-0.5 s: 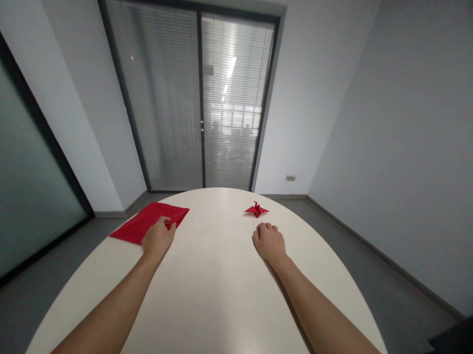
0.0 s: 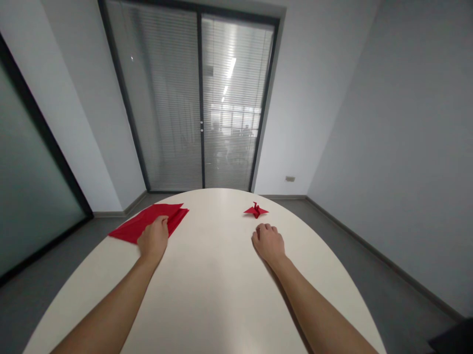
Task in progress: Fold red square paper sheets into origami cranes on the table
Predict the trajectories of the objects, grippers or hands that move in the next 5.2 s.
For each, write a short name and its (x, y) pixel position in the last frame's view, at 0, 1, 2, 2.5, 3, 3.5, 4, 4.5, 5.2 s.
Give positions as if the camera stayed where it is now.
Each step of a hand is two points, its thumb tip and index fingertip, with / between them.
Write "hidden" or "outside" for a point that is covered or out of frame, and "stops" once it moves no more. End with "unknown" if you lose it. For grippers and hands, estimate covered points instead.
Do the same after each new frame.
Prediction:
red square paper sheet: (149, 221) (217, 248) (225, 247) (225, 247) (229, 252) (230, 257) (231, 261) (230, 258) (227, 251)
left hand: (166, 219)/(166, 218) (198, 232)/(193, 221) (163, 225)/(168, 221) (172, 230)/(177, 218) (222, 257)/(223, 235) (219, 257)/(220, 241) (228, 250)/(229, 238) (227, 249)/(226, 234) (228, 256)/(228, 240)
right hand: (257, 232)/(259, 231) (247, 230)/(244, 228) (243, 242)/(240, 239) (243, 242)/(240, 239) (240, 249)/(244, 247) (222, 258)/(228, 235) (227, 255)/(227, 236) (236, 242)/(235, 228) (231, 243)/(229, 230)

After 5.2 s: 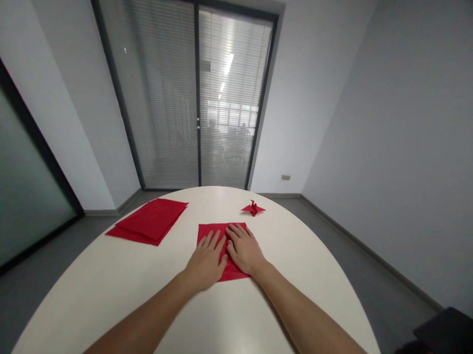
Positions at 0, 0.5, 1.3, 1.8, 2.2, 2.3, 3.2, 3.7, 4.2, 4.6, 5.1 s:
red square paper sheet: (224, 251) (223, 252) (224, 250) (227, 244) (227, 245) (226, 246) (225, 243) (225, 238) (225, 237) (223, 239) (221, 239)
left hand: (225, 256)/(225, 239) (217, 250)/(218, 235) (216, 245)/(223, 232) (222, 261)/(224, 244) (221, 270)/(224, 246) (218, 272)/(223, 247) (207, 276)/(217, 262) (209, 247)/(210, 251) (210, 238)/(208, 246) (207, 234)/(205, 239) (202, 238)/(197, 218)
right hand: (229, 242)/(226, 229) (225, 247)/(227, 231) (224, 269)/(222, 235) (225, 268)/(225, 239) (229, 279)/(226, 240) (231, 279)/(228, 241) (242, 268)/(233, 244) (248, 256)/(243, 253) (247, 235)/(249, 242) (246, 231)/(247, 238) (243, 233)/(243, 223)

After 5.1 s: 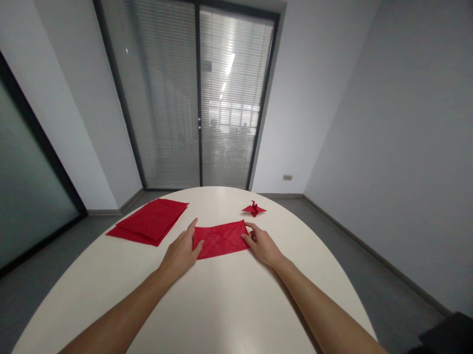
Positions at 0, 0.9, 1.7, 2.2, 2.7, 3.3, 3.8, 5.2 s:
red square paper sheet: (220, 240) (224, 249) (224, 252) (219, 252) (220, 248) (219, 247) (219, 245) (220, 238)
left hand: (201, 239)/(196, 219) (222, 266)/(223, 244) (221, 269)/(227, 248) (214, 255)/(219, 249) (218, 270)/(221, 247) (216, 276)/(217, 258) (214, 272)/(217, 254) (210, 245)/(212, 235)
right hand: (242, 234)/(242, 224) (222, 262)/(226, 236) (230, 263)/(231, 234) (228, 269)/(221, 251) (229, 283)/(221, 249) (229, 269)/(224, 256) (228, 257)/(224, 251) (232, 243)/(229, 234)

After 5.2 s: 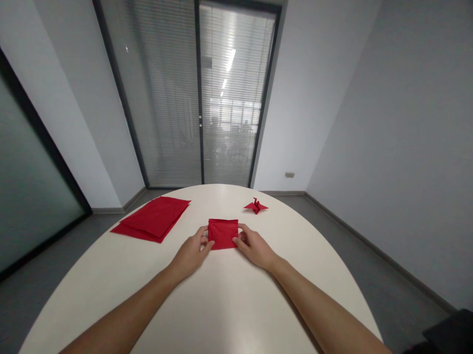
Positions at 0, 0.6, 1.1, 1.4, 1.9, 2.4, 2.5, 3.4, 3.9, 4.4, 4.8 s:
red square paper sheet: (222, 234) (222, 238) (223, 246) (222, 245) (226, 246) (223, 251) (223, 249) (226, 244) (226, 245) stops
left hand: (213, 241)/(214, 231) (210, 241)/(212, 227) (216, 255)/(225, 240) (216, 254)/(220, 235) (220, 254)/(225, 241) (219, 254)/(222, 238) (217, 251)/(219, 236) (219, 252)/(222, 246) (220, 254)/(221, 250) (216, 250)/(218, 253) (214, 245)/(217, 245)
right hand: (234, 239)/(231, 230) (235, 244)/(230, 226) (231, 257)/(220, 239) (229, 259)/(224, 236) (228, 260)/(228, 243) (231, 263)/(221, 242) (231, 262)/(223, 242) (231, 260)/(233, 243) (231, 251)/(232, 251) (233, 249)/(233, 249) (236, 241)/(230, 231)

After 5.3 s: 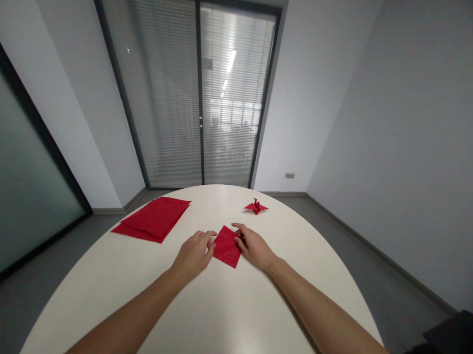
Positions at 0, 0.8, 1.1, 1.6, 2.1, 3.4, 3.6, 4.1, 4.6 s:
red square paper sheet: (228, 247) (227, 248) (227, 249) (223, 257) (225, 262) (222, 250) (221, 249) (219, 244) (219, 244)
left hand: (211, 243)/(216, 236) (216, 248)/(224, 241) (216, 248)/(225, 240) (213, 243)/(219, 243) (214, 244)/(220, 238) (210, 244)/(217, 236) (210, 244)/(216, 236) (208, 243)/(207, 231) (209, 246)/(219, 231)
right hand: (237, 238)/(231, 226) (234, 245)/(226, 237) (234, 245)/(226, 239) (230, 244)/(228, 243) (237, 230)/(234, 228) (236, 253)/(221, 252) (234, 252)/(221, 247) (227, 265)/(221, 243) (227, 265)/(220, 244)

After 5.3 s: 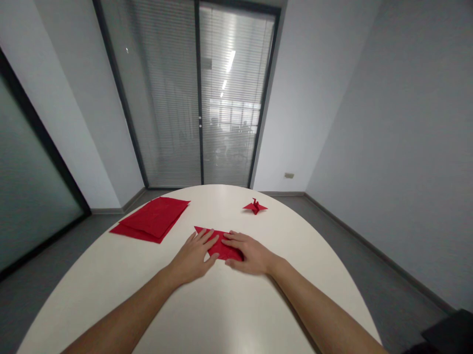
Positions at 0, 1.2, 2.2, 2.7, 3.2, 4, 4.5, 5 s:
left hand: (216, 255)/(219, 238) (218, 258)/(221, 252) (214, 253)/(226, 242) (214, 253)/(224, 241) (212, 247)/(210, 232) (211, 247)/(221, 239) (208, 250)/(220, 250) (220, 259)/(222, 243)
right hand: (227, 265)/(221, 240) (229, 258)/(224, 245) (238, 240)/(233, 228) (223, 266)/(219, 239) (223, 272)/(218, 243) (223, 266)/(219, 240) (230, 256)/(221, 243) (233, 260)/(220, 248)

